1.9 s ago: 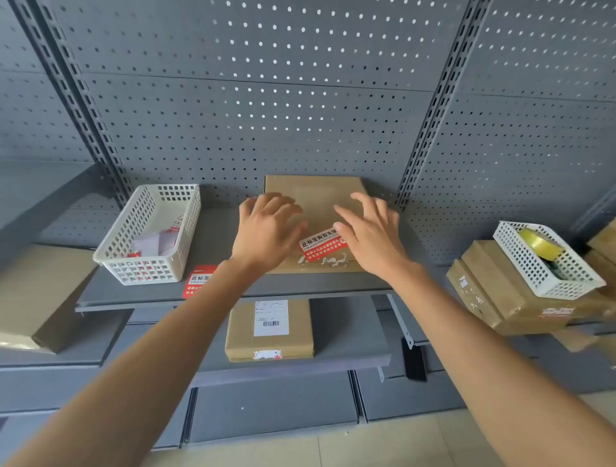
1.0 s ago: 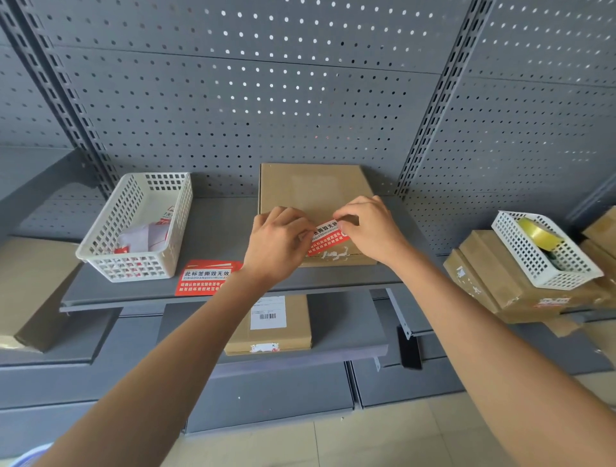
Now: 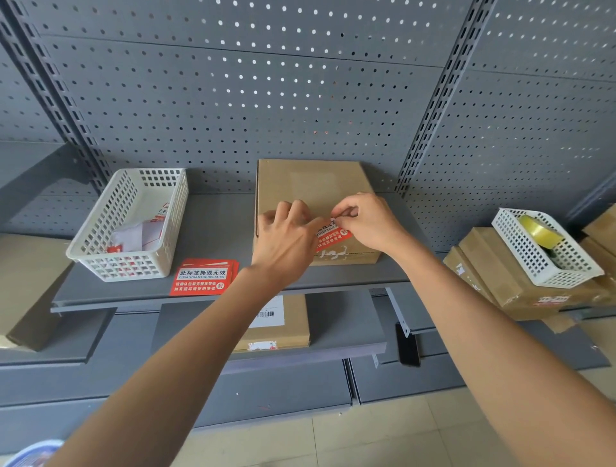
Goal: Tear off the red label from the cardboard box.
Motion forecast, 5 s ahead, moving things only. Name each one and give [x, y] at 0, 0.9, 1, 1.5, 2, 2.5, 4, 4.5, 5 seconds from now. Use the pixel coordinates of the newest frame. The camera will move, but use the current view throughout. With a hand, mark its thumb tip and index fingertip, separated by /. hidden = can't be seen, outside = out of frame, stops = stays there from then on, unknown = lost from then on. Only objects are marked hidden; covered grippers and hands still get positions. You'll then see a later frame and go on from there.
left hand: [313, 233]/[318, 221] [308, 241]/[325, 219] [307, 241]/[325, 218] [308, 237]/[327, 219] [302, 240]/[332, 213] [324, 214]/[317, 208] [325, 211]/[327, 218] stops
right hand: [336, 221]/[330, 218] [331, 214]/[330, 218] [331, 213]/[330, 217] [329, 215]/[331, 219] [337, 210]/[330, 216] [336, 207]/[332, 215] [337, 217]/[339, 217] [337, 223]/[343, 227] [341, 233]/[349, 233]

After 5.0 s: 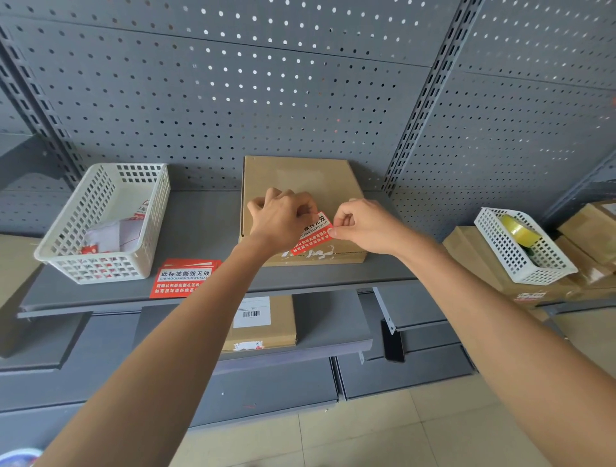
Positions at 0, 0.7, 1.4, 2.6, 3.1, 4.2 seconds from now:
left hand: [314, 209]/[311, 215] [315, 209]/[312, 214] [316, 209]/[314, 215] [305, 224]/[304, 222] [298, 224]/[297, 227] [291, 231]/[286, 233]
right hand: [328, 232]/[337, 233] [335, 219]/[335, 221] [323, 225]/[328, 230] [327, 231]/[332, 232] [309, 226]/[309, 224] [309, 231]/[305, 225]

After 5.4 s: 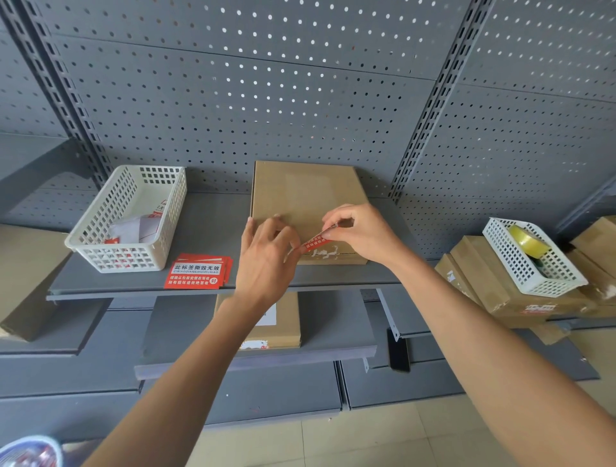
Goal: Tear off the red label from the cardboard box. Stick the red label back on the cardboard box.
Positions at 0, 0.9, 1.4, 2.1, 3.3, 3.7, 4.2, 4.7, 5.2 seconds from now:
red and white label: [315, 242] [318, 246] [316, 251] [316, 239] [321, 264] [324, 251] [336, 209] [331, 197] [330, 192]
large flat cardboard box: [308, 208] [308, 208] [308, 208] [308, 208] [308, 208] [315, 207] [321, 192] stops
left hand: [300, 249]/[293, 247] [295, 257]/[291, 255] [295, 252]/[289, 251] [297, 233]/[290, 239] [305, 255]/[298, 258] [308, 242]/[302, 248] [316, 194]/[314, 206] [312, 179]/[313, 194] [312, 175]/[311, 187]
right hand: [324, 237]/[323, 233] [328, 246]/[330, 245] [327, 246]/[330, 246] [334, 229]/[332, 234] [340, 260]/[340, 258] [342, 250]/[341, 249] [353, 204]/[354, 207] [348, 193]/[347, 200] [347, 188]/[347, 198]

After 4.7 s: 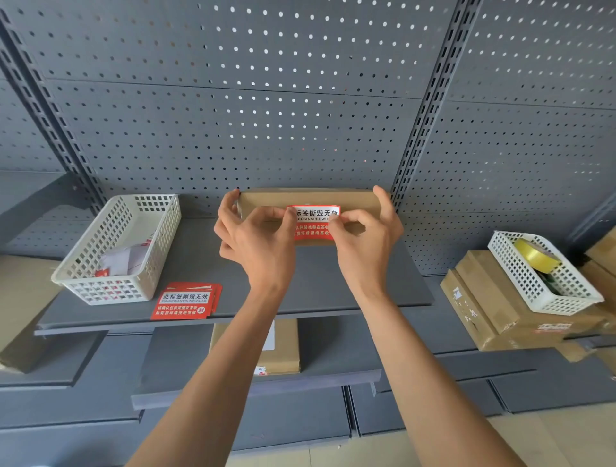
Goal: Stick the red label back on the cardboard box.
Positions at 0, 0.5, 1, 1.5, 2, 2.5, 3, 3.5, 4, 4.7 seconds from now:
left hand: [294, 206]/[295, 221] [294, 202]/[293, 214] [294, 203]/[292, 214] [294, 204]/[287, 212] [306, 195]/[284, 208] [297, 196]/[282, 207] [283, 199]/[281, 203] [306, 208]/[282, 199] [292, 209]/[280, 198] [299, 218]/[280, 196]
right hand: [332, 218]/[331, 225] [332, 213]/[332, 222] [331, 212]/[333, 223] [339, 209]/[347, 210] [312, 197]/[348, 183] [325, 193]/[346, 185] [346, 196]/[349, 184] [317, 202]/[353, 178] [339, 201]/[355, 177] [324, 207]/[355, 176]

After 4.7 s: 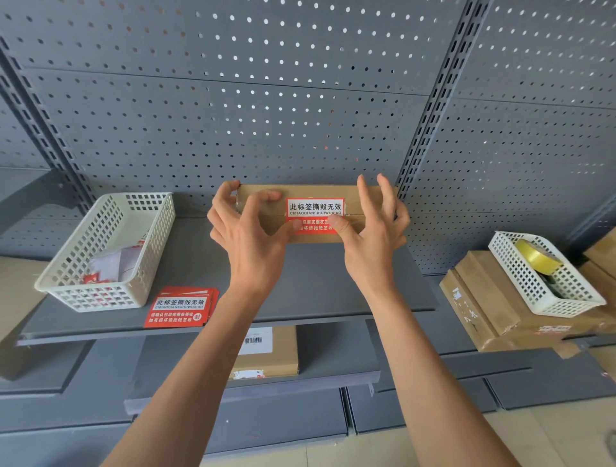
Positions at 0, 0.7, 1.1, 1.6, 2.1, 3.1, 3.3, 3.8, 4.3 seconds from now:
left hand: [301, 221]/[281, 198] [312, 224]/[283, 198] [301, 232]/[281, 198] [291, 226]/[282, 200] [304, 227]/[282, 199] [296, 199]/[281, 202] [289, 198]/[282, 203] [292, 212]/[280, 201] [292, 233]/[278, 198]
right hand: [328, 210]/[360, 177] [311, 219]/[360, 176] [327, 223]/[361, 178] [350, 222]/[361, 183] [326, 223]/[356, 179] [337, 191]/[348, 186] [347, 191]/[350, 185] [338, 205]/[351, 183] [338, 227]/[354, 180]

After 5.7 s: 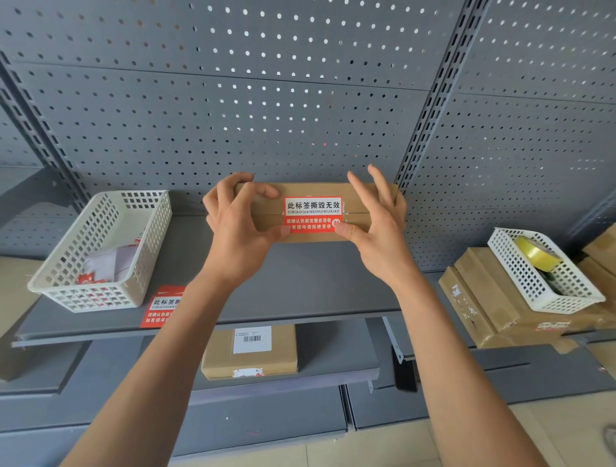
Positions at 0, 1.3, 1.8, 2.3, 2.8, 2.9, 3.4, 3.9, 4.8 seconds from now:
left hand: [289, 226]/[276, 195] [289, 207]/[276, 196] [283, 205]/[277, 199] [304, 193]/[274, 201] [285, 191]/[275, 200] [284, 191]/[275, 200] [285, 209]/[275, 195] [287, 234]/[274, 196] [305, 236]/[271, 196]
right hand: [336, 222]/[351, 174] [335, 202]/[344, 176] [350, 198]/[344, 179] [318, 191]/[338, 184] [344, 190]/[340, 183] [344, 191]/[339, 183] [339, 215]/[342, 178] [341, 235]/[346, 177] [321, 228]/[348, 172]

